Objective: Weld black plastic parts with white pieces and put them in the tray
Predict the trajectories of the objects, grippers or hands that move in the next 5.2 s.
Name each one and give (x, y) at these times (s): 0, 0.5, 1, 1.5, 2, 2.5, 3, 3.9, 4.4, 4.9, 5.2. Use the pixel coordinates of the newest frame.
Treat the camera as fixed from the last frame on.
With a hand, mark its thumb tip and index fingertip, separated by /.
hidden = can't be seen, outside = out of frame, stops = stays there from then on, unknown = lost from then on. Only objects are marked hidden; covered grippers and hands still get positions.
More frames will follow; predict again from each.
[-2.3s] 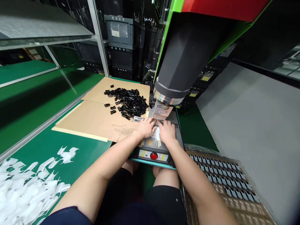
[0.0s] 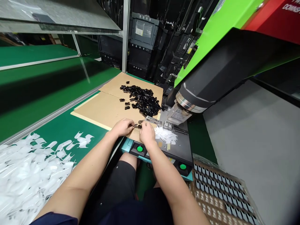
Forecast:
black plastic part: (134, 126) (136, 128) (154, 127) (168, 126) (169, 127) (170, 126) (170, 126) (170, 126) (170, 126) (169, 125) (170, 138)
black plastic part: (139, 126) (140, 128) (172, 129) (171, 128) (173, 128) (174, 127) (174, 127) (174, 127) (174, 127) (173, 127) (177, 141)
black plastic part: (127, 108) (127, 108) (127, 108) (127, 108) (127, 108) (127, 108) (127, 108) (130, 105) (131, 113) (133, 121) (133, 121)
left hand: (133, 127)/(134, 126) (136, 129)/(136, 129) (152, 129)/(153, 127) (168, 128)/(167, 125) (167, 129)/(168, 124) (139, 149)/(146, 137) (143, 128)/(141, 121) (132, 104)/(130, 104) (151, 120)/(149, 115) (170, 126)/(169, 124) (170, 141)/(167, 135)
right hand: (142, 128)/(141, 125) (140, 129)/(141, 126) (170, 130)/(170, 127) (170, 130)/(171, 126) (174, 134)/(174, 126) (188, 169)/(186, 156) (183, 150)/(183, 145) (179, 140)/(180, 137) (175, 134)/(178, 129) (172, 126)/(171, 124) (173, 143)/(174, 137)

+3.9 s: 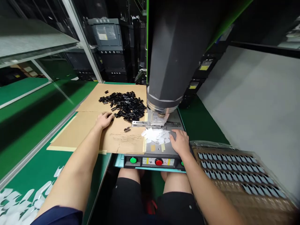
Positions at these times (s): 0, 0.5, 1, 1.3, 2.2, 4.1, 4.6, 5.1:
black plastic part: (155, 125) (155, 125) (155, 124) (156, 140) (156, 163) (247, 198) (238, 194) hidden
black plastic part: (159, 125) (159, 125) (160, 124) (165, 140) (166, 164) (251, 197) (246, 193) hidden
black plastic part: (112, 116) (114, 124) (116, 133) stops
left hand: (113, 115)/(112, 115) (133, 126)/(131, 121) (156, 124)/(156, 122) (157, 144)/(154, 136) (156, 163)/(154, 157) unknown
right hand: (171, 135)/(172, 131) (165, 131)/(166, 124) (159, 124)/(159, 122) (163, 143)/(163, 136) (165, 163)/(166, 154) (243, 198)/(246, 195) (237, 196)/(240, 189) (230, 183)/(232, 179)

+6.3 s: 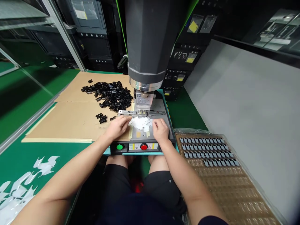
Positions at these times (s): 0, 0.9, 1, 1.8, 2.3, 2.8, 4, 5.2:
black plastic part: (112, 118) (113, 117) (113, 117) (120, 115) (146, 112) (144, 112) (145, 114) (146, 115)
black plastic part: (103, 120) (103, 120) (104, 120) (107, 123) (113, 125) (136, 113) (141, 114) (140, 115)
thin white piece: (153, 122) (142, 113) hidden hidden hidden hidden hidden hidden
left hand: (129, 122)/(132, 119) (128, 118)/(129, 111) (114, 118)/(113, 113) (105, 121)/(105, 119) (115, 126)/(116, 123) (136, 115)/(136, 113) (120, 145)/(121, 130) (140, 117)/(138, 109)
right hand: (154, 122)/(152, 121) (147, 118)/(143, 112) (140, 118)/(137, 113) (121, 122)/(116, 118) (147, 114)/(145, 111) (148, 117)/(145, 110) (167, 143)/(165, 131) (146, 117)/(149, 109)

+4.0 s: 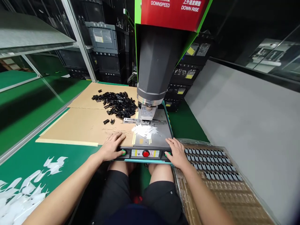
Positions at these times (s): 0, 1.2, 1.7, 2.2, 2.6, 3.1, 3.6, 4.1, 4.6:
black plastic part: (148, 122) (149, 124) (150, 120) (145, 142) (147, 144) (149, 146) (149, 150) (189, 170) (205, 178)
black plastic part: (144, 122) (143, 123) (142, 130) (140, 141) (140, 144) (140, 146) (143, 150) (186, 167) (202, 179)
thin white piece: hidden hidden hidden (140, 142) (140, 145) (139, 147) (143, 151) (186, 167) (202, 179)
thin white piece: hidden hidden hidden (145, 143) (146, 145) (149, 147) (149, 152) (189, 169) (205, 178)
left hand: (123, 150)/(125, 136) (143, 125)/(142, 117) unknown
right hand: (167, 151)/(166, 139) (149, 125)/(152, 118) (149, 120)/(149, 117) (144, 146)/(145, 139) (145, 147)/(147, 141) (150, 146)/(149, 140) (144, 155)/(147, 148) (186, 171)/(187, 167) (202, 179)/(205, 178)

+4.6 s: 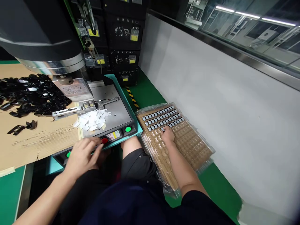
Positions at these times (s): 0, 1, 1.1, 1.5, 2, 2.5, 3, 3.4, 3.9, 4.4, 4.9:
black plastic part: (32, 125) (32, 125) (32, 125) (32, 125) (32, 125) (32, 125) (32, 125) (32, 125) (32, 125) (43, 125) (53, 125)
black plastic part: (16, 130) (16, 130) (16, 130) (16, 130) (16, 130) (16, 130) (16, 130) (16, 130) (16, 130) (33, 129) (48, 128)
thin white piece: hidden hidden hidden hidden hidden (97, 113) (69, 117) (75, 107) hidden hidden hidden
thin white piece: hidden hidden hidden hidden hidden (104, 112) (103, 114) (96, 102) hidden hidden hidden
left hand: (102, 148)/(102, 144) (100, 173)/(98, 168) (100, 172)/(97, 167) (103, 160)/(104, 159) (101, 124)/(102, 126) (101, 116)/(100, 110) (67, 116)/(68, 121) (73, 110)/(77, 109) (90, 106)/(90, 102) (45, 111)/(39, 108) (58, 127)/(55, 122)
right hand: (162, 131)/(164, 129) (158, 131)/(159, 127) (156, 128)/(157, 124) (119, 115)/(116, 111) (108, 113)/(106, 112) (106, 113)/(106, 114) (103, 116)/(101, 112) (99, 103)/(96, 102) (93, 107)/(88, 99) (95, 107)/(89, 100) (95, 107)/(89, 100)

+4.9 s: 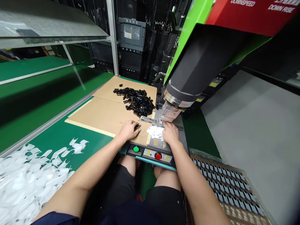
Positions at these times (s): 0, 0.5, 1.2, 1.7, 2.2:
black plastic part: (138, 126) (138, 126) (166, 126) stops
black plastic part: (135, 127) (127, 124) (133, 126) (141, 123) (162, 123)
left hand: (139, 129)/(138, 125) (127, 124)/(129, 121) (135, 129)/(134, 127) (142, 126)/(142, 125) (162, 126)/(162, 123)
right hand: (165, 129)/(163, 122) (137, 129)/(141, 124) (167, 128)/(165, 123) stops

